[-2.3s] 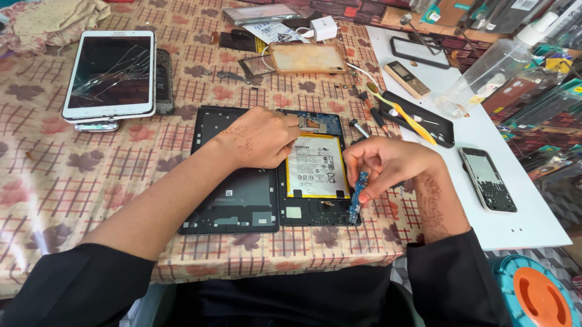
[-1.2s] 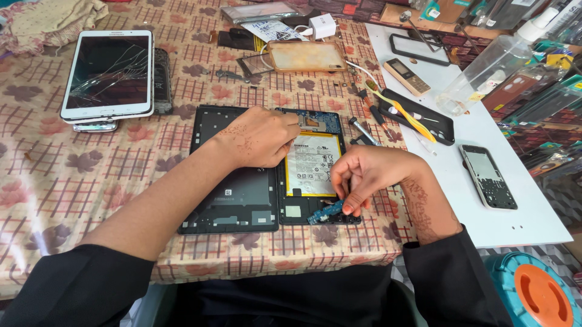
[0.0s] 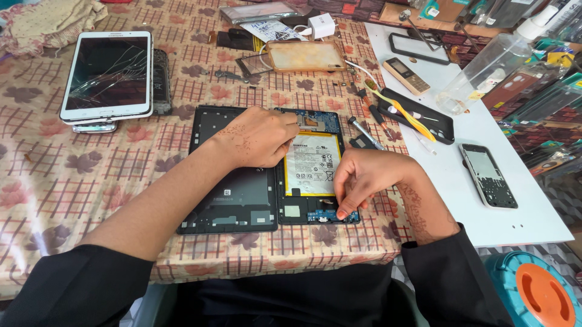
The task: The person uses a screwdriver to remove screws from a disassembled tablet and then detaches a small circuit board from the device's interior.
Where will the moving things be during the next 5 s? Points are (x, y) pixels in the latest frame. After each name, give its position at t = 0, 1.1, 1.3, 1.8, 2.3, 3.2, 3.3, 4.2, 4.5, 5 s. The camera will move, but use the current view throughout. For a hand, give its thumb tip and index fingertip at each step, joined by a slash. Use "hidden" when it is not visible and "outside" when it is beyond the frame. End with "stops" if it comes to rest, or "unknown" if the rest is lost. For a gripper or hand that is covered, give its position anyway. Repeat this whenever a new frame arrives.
right hand: (341, 217)/(343, 210) (331, 193)/(331, 187) (331, 199)/(330, 188) (331, 210)/(330, 192) (330, 209)/(321, 201) (329, 214)/(323, 205) (330, 213)/(325, 206) (324, 214)/(333, 201) (329, 210)/(335, 198) (371, 132)/(380, 127)

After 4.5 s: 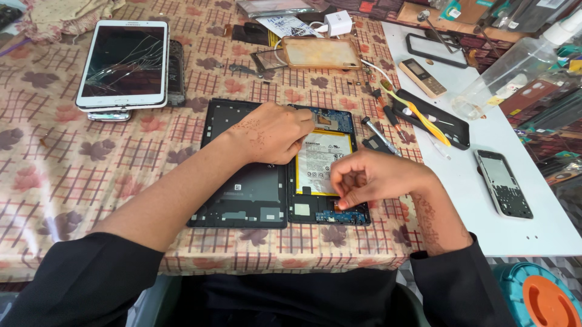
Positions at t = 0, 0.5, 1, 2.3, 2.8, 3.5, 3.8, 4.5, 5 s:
black plastic cover plate: (377, 146) (377, 146) (394, 165) (350, 164) (342, 190) (382, 181) (342, 209) stops
left hand: (297, 143)/(297, 134) (300, 141)/(298, 135) (300, 141)/(300, 135) (297, 144)/(300, 134) (299, 143)/(299, 135) (299, 143)/(300, 135) (297, 144)/(300, 134) (304, 148)/(313, 132) (304, 148)/(314, 132)
right hand: (341, 211)/(347, 199) (386, 134)/(395, 130) (386, 170)/(376, 139) (375, 161)/(368, 156) (368, 187)/(355, 173) (375, 155)/(370, 135) (350, 191)/(324, 161) (352, 232)/(315, 181) (334, 228)/(311, 188)

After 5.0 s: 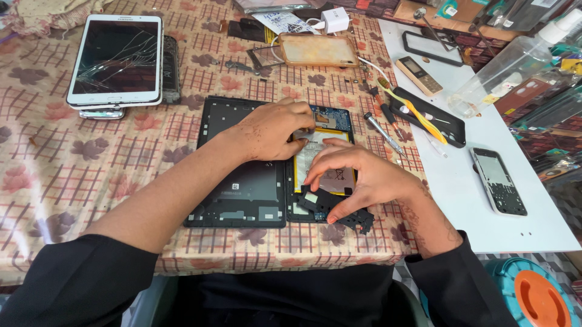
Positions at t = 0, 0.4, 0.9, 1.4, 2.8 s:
left hand: (300, 146)/(310, 129) (300, 146)/(309, 129) (299, 145)/(310, 129) (300, 145)/(310, 130) (306, 184)/(315, 132)
right hand: (331, 226)/(308, 186) (329, 226)/(307, 198) (322, 230)/(304, 204) (321, 221)/(306, 198) (325, 191)/(356, 172)

